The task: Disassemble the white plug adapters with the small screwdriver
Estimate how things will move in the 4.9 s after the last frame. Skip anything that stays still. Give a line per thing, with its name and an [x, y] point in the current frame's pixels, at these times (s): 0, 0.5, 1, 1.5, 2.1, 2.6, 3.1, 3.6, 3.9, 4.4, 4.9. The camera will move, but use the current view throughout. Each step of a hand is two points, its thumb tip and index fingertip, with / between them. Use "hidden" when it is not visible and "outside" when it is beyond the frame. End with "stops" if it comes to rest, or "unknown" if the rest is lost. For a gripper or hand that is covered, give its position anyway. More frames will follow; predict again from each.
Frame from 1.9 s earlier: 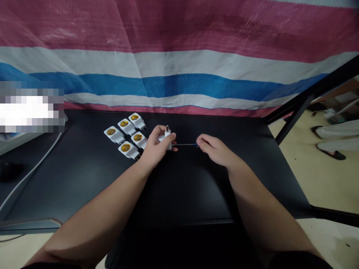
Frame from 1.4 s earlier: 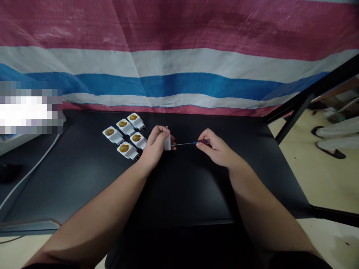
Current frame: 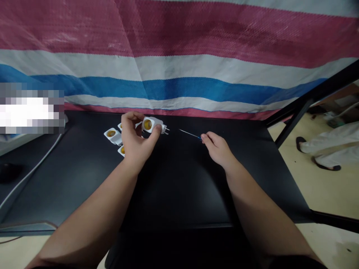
small screwdriver: [194, 136] [192, 138] [225, 127] [217, 125] [227, 131] [226, 132] [224, 133] [222, 134] [221, 136] [206, 149] [206, 153]
white plug adapter: [153, 126] [151, 133] [156, 138] [155, 136] [156, 134] [177, 145] [177, 142] [183, 155] [188, 162] [191, 165] [192, 167]
left hand: [159, 125]/[144, 116] [156, 137]/[155, 129] [163, 136]/[163, 131] [156, 136]/[157, 127] [155, 134]/[158, 127] [175, 144]/[177, 137] [177, 144]/[173, 139] [181, 160]/[187, 149] [185, 166]/[193, 155] [187, 168]/[199, 160] [186, 171]/[197, 165]
right hand: [200, 133]/[203, 143] [198, 136]/[202, 145] [230, 120]/[227, 118] [213, 126]/[212, 125] [238, 117]/[230, 129] [235, 118]/[233, 126] unknown

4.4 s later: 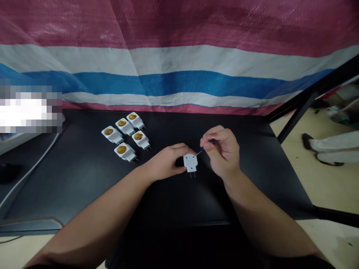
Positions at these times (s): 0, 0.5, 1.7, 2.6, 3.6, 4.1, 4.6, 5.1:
small screwdriver: [206, 146] [206, 150] [211, 149] [208, 147] [209, 144] [201, 155] [200, 152] [201, 152]
white plug adapter: [191, 163] [192, 166] [194, 168] stops
left hand: [187, 166]/[199, 158] [186, 169]/[198, 163] [189, 172]/[200, 165] [189, 172]/[199, 166] [190, 172]/[201, 164] [190, 172]/[199, 166] [189, 173]/[200, 165] [190, 173]/[196, 169]
right hand: [203, 143]/[207, 141] [209, 149]/[195, 154] [219, 143]/[210, 147] [217, 137]/[204, 149] [217, 137]/[204, 146] [200, 159]/[194, 155] [203, 152]/[194, 139] [206, 150]/[189, 149]

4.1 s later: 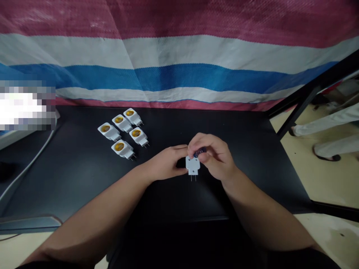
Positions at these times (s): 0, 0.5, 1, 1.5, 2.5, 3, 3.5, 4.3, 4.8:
small screwdriver: [199, 152] [198, 148] [200, 149] [209, 153] [207, 143] [206, 143] [202, 145] [196, 151] [201, 149]
white plug adapter: [193, 165] [193, 165] [194, 167] [194, 169] [194, 166] [187, 155] stops
left hand: [189, 169]/[197, 163] [188, 169]/[198, 162] [189, 170]/[195, 166] [188, 170]/[196, 167] [188, 169]/[198, 163] [182, 159]/[191, 151] [183, 159]/[190, 152] stops
right hand: [199, 155]/[192, 151] [202, 148]/[193, 135] [204, 146]/[187, 145] [212, 139]/[199, 156] [217, 135]/[207, 142] [214, 136]/[207, 141] [207, 143]/[204, 144] [197, 150]/[194, 145] [199, 154]/[202, 149]

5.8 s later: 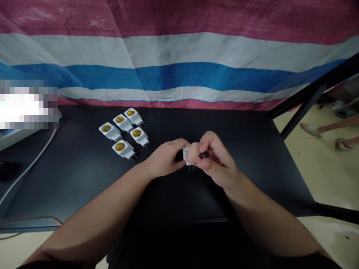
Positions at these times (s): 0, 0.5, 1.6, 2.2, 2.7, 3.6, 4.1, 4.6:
small screwdriver: [204, 155] [202, 154] [212, 134] hidden hidden hidden [203, 146] [203, 146]
white plug adapter: [188, 157] [187, 157] [186, 146] [186, 146] [188, 148] [182, 150] [182, 147] [183, 146]
white adapter back cover: hidden hidden hidden [186, 146] [188, 146] [186, 148] [199, 127] [204, 127]
left hand: [187, 161]/[192, 155] [186, 160]/[191, 155] [177, 153]/[194, 140] [185, 155]/[192, 142] [186, 154]/[188, 143] [182, 156]/[188, 145] [181, 154]/[185, 143] [184, 150]/[181, 137]
right hand: [206, 160]/[200, 153] [206, 161]/[202, 155] [211, 123]/[208, 121] [192, 148]/[189, 140] [189, 155]/[188, 146] [188, 156]/[188, 150] [200, 135]/[202, 132] [207, 131]/[207, 129]

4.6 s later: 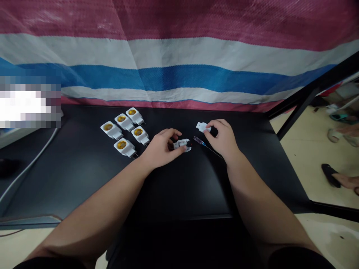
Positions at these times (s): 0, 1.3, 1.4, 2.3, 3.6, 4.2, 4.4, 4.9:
white plug adapter: [182, 146] [182, 142] [181, 140] [182, 139] [178, 137] [181, 140] stops
left hand: [184, 149]/[181, 137] [185, 145]/[184, 135] [184, 144]/[182, 134] [187, 151]/[185, 132] [183, 146]/[179, 129] [184, 143]/[181, 132] [185, 145]/[183, 134] [187, 149]/[186, 135]
right hand: [206, 131]/[205, 129] [191, 144]/[188, 141] [190, 145]/[188, 144] [189, 141]/[189, 141] [199, 136]/[197, 137] [194, 136]/[199, 138] [192, 139]/[192, 138] [188, 142]/[188, 144]

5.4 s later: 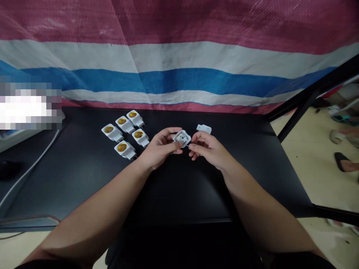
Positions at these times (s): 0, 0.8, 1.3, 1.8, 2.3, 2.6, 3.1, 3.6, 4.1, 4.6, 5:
white plug adapter: [182, 139] [182, 140] [182, 140] [183, 141] [182, 146] [179, 144] [181, 146] [183, 145] [183, 146] [217, 125] [224, 123]
white adapter back cover: [204, 129] [204, 129] [204, 129] [204, 129] [204, 129] [204, 130] [191, 138] [184, 144] [183, 145] [218, 124] [225, 122]
left hand: [184, 145]/[183, 131] [187, 150]/[185, 133] [187, 150]/[185, 133] [188, 152]/[186, 134] [188, 157]/[188, 138] [180, 153]/[182, 140] [184, 153]/[183, 141] [186, 154]/[184, 142] [186, 154]/[183, 143] [177, 145]/[179, 135] [153, 134]/[154, 124]
right hand: [187, 145]/[192, 143] [190, 141]/[191, 138] [190, 141]/[192, 138] [190, 140]/[193, 138] [191, 141]/[193, 138] [208, 132]/[205, 128] [194, 144]/[193, 137] [187, 150]/[184, 146] [185, 151]/[183, 149] [221, 130]/[221, 124] [226, 128]/[224, 121]

